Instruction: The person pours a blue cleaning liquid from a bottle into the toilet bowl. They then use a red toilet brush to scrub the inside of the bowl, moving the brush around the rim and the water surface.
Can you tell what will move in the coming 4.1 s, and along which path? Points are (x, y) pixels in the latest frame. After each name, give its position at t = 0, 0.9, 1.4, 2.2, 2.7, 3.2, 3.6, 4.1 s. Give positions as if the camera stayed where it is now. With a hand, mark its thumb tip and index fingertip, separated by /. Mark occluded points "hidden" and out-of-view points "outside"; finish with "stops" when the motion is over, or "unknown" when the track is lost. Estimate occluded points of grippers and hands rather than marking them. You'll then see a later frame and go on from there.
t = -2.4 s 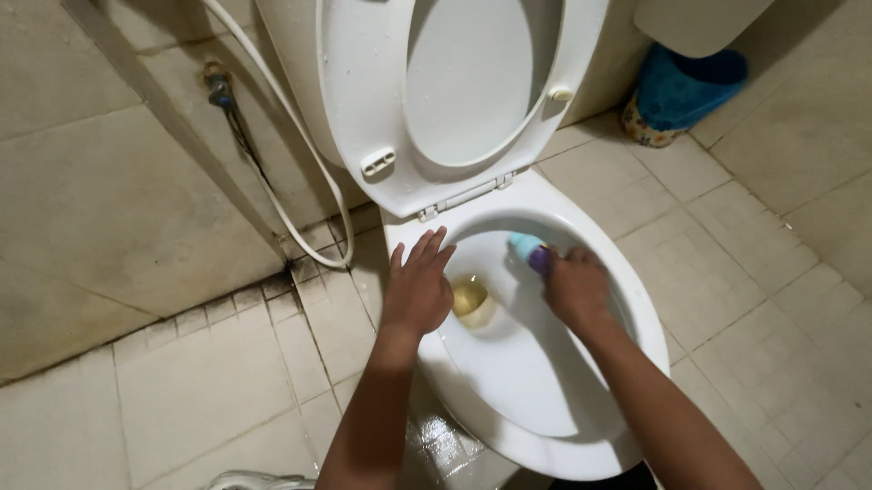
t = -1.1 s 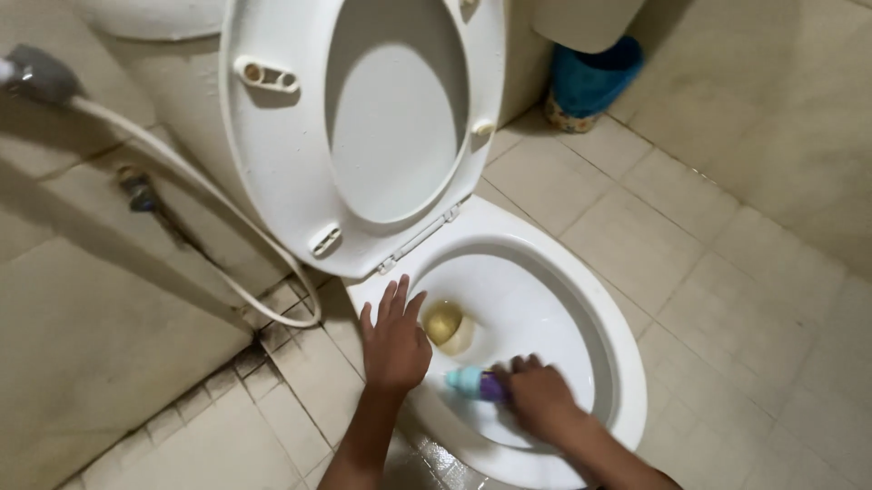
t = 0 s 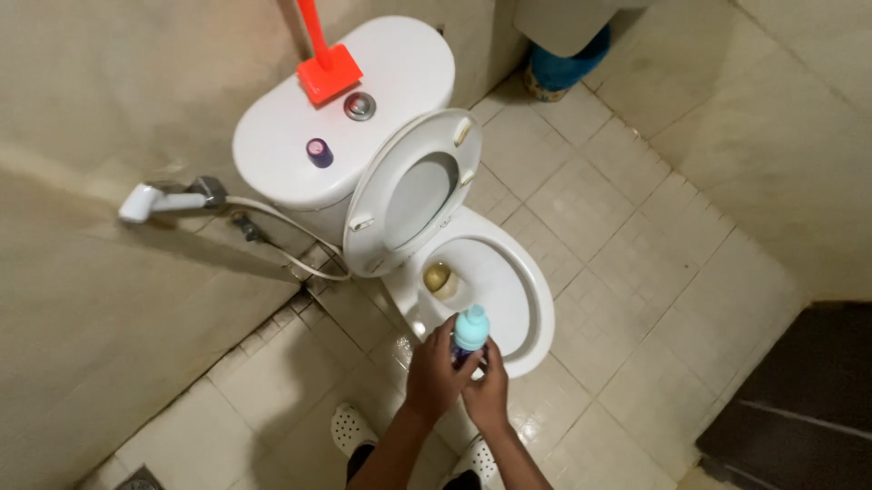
light blue and purple cleaner bottle: (467, 342) (355, 253) (361, 250) (384, 268) (392, 261) (388, 249) stops
left hand: (479, 354)/(456, 314) (368, 263)/(334, 238) (373, 258)/(343, 234) (393, 270)/(381, 246) (404, 262)/(390, 239) (399, 253)/(384, 233) (393, 256)/(383, 231) (397, 262)/(385, 237)
right hand: (459, 366)/(478, 334) (381, 303)/(387, 264) (387, 283)/(387, 250) (389, 267)/(366, 243) (411, 261)/(380, 241) (393, 247)/(368, 237) (385, 251)/(376, 236) (389, 252)/(380, 241)

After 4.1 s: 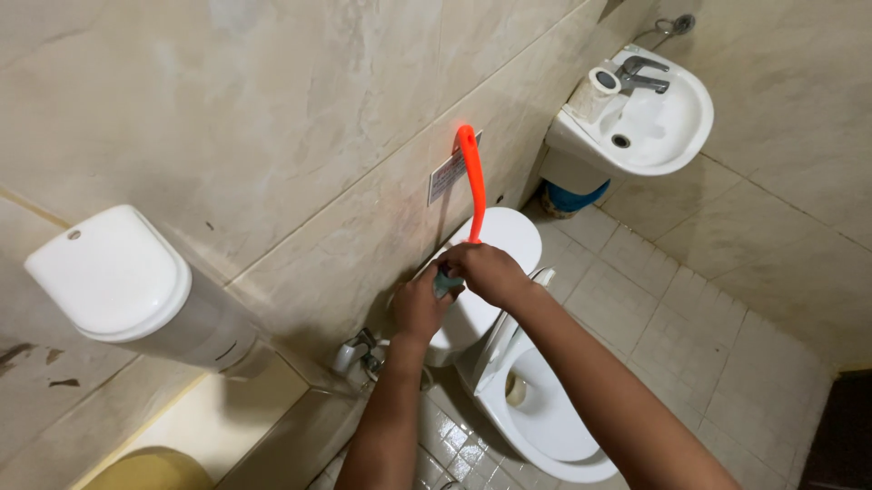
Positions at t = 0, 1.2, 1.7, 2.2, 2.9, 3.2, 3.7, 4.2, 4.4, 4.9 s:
light blue and purple cleaner bottle: (446, 286) (443, 284) (447, 287) (376, 153) (376, 153) (376, 153) hidden hidden hidden hidden
small purple bottle cap: hidden (445, 265) (446, 264) (400, 209) hidden hidden hidden hidden hidden hidden
red toilet brush: (478, 195) (478, 195) (481, 209) (644, 218) (692, 293) (634, 305) (612, 307) (608, 316) stops
left hand: (456, 292)/(441, 265) (456, 291)/(433, 259) (460, 295)/(427, 245) (570, 317)/(571, 271) (621, 314)/(634, 303) (621, 345)/(631, 328) (562, 354)/(559, 328) (562, 349)/(562, 330) (563, 349)/(561, 330) (559, 354)/(559, 337)
right hand: (458, 273)/(445, 263) (465, 231)/(488, 192) (470, 230)/(476, 219) (575, 246)/(585, 246) (702, 342)/(789, 334) (640, 396)/(638, 384) (606, 371)/(616, 370) (601, 386)/(607, 390) (602, 383)/(614, 381) (601, 389)/(608, 393)

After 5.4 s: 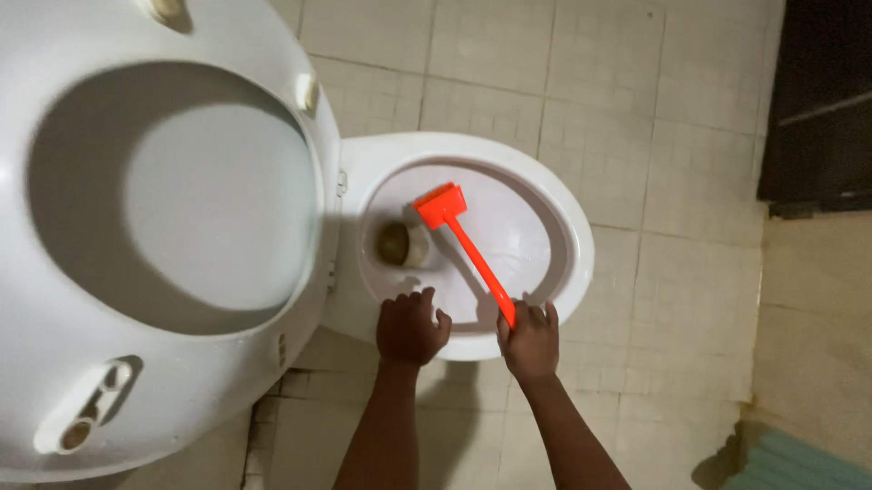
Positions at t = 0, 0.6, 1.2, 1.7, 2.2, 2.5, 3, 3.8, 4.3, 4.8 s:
red toilet brush: (473, 253) (475, 254) (479, 253) (474, 266) (488, 260) (528, 272) (508, 260) (516, 266) (528, 263) (516, 331)
left hand: (437, 312)/(430, 293) (438, 311)/(429, 298) (442, 306)/(431, 300) (438, 322)/(426, 313) (450, 318)/(437, 307) (450, 316)/(436, 303) (448, 316)/(435, 304) (439, 311)/(426, 292) (440, 311)/(428, 301) (445, 310)/(439, 281)
right hand: (503, 311)/(512, 308) (501, 316)/(513, 312) (502, 315)/(515, 312) (500, 325)/(513, 319) (508, 316)/(527, 315) (534, 349)/(548, 302) (524, 340)/(524, 278) (538, 341)/(535, 279) (549, 341)/(546, 280) (541, 422)/(539, 360)

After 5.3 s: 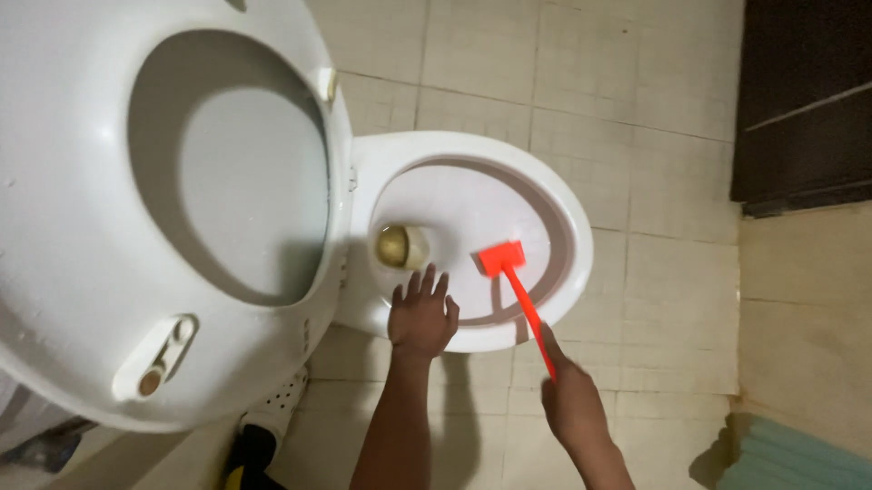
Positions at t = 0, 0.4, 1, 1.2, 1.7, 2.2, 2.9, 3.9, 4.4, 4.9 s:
red toilet brush: (525, 301) (537, 253) (529, 289) (513, 233) (526, 291) (544, 280) (521, 253) (503, 320) (484, 309) (519, 286)
right hand: (558, 378)/(549, 315) (559, 332)/(558, 273) (558, 366)/(553, 307) (542, 311)/(533, 254) (556, 374)/(548, 312) (586, 360)/(568, 302) (569, 328)/(542, 277) (546, 397)/(529, 337) (521, 382)/(509, 324) (544, 367)/(540, 310)

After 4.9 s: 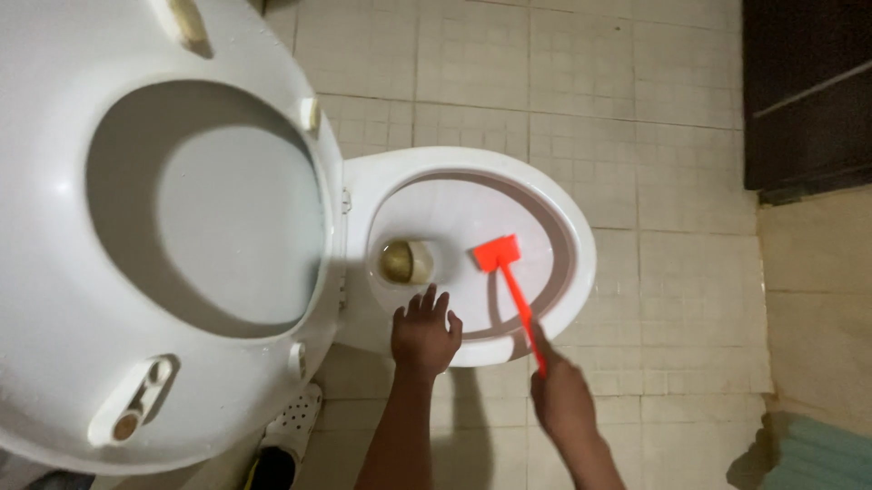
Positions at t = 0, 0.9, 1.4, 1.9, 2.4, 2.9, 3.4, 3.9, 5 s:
red toilet brush: (518, 297) (504, 311) (514, 319) (520, 278) (538, 268) (532, 328) (515, 305) (505, 273) (470, 252)
right hand: (550, 378)/(541, 319) (543, 385)/(527, 331) (549, 399)/(540, 340) (552, 353)/(539, 298) (567, 334)/(556, 283) (570, 406)/(558, 347) (555, 380)/(533, 324) (538, 351)/(545, 311) (508, 315)/(512, 289)

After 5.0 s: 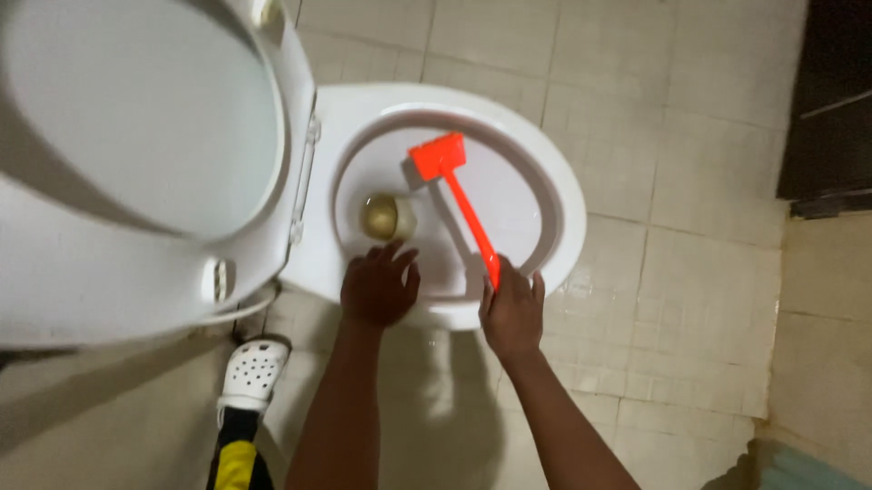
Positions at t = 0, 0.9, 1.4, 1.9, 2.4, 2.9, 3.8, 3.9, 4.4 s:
red toilet brush: (466, 208) (476, 209) (475, 204) (464, 199) (467, 217) (469, 220) (487, 235) (485, 233) (480, 214)
left hand: (413, 267)/(412, 253) (420, 262)/(419, 248) (421, 257)/(416, 236) (412, 254)/(403, 232) (415, 259)/(404, 239) (420, 269)/(409, 266) (533, 309)/(498, 299) (534, 311)/(500, 299) (541, 309)/(511, 297)
right hand: (487, 284)/(500, 258) (492, 279)/(506, 252) (490, 275)/(501, 252) (482, 275)/(494, 249) (484, 283)/(496, 260) (486, 288)/(498, 264) (559, 218)/(540, 204) (559, 210)/(532, 198) (558, 201)/(531, 212)

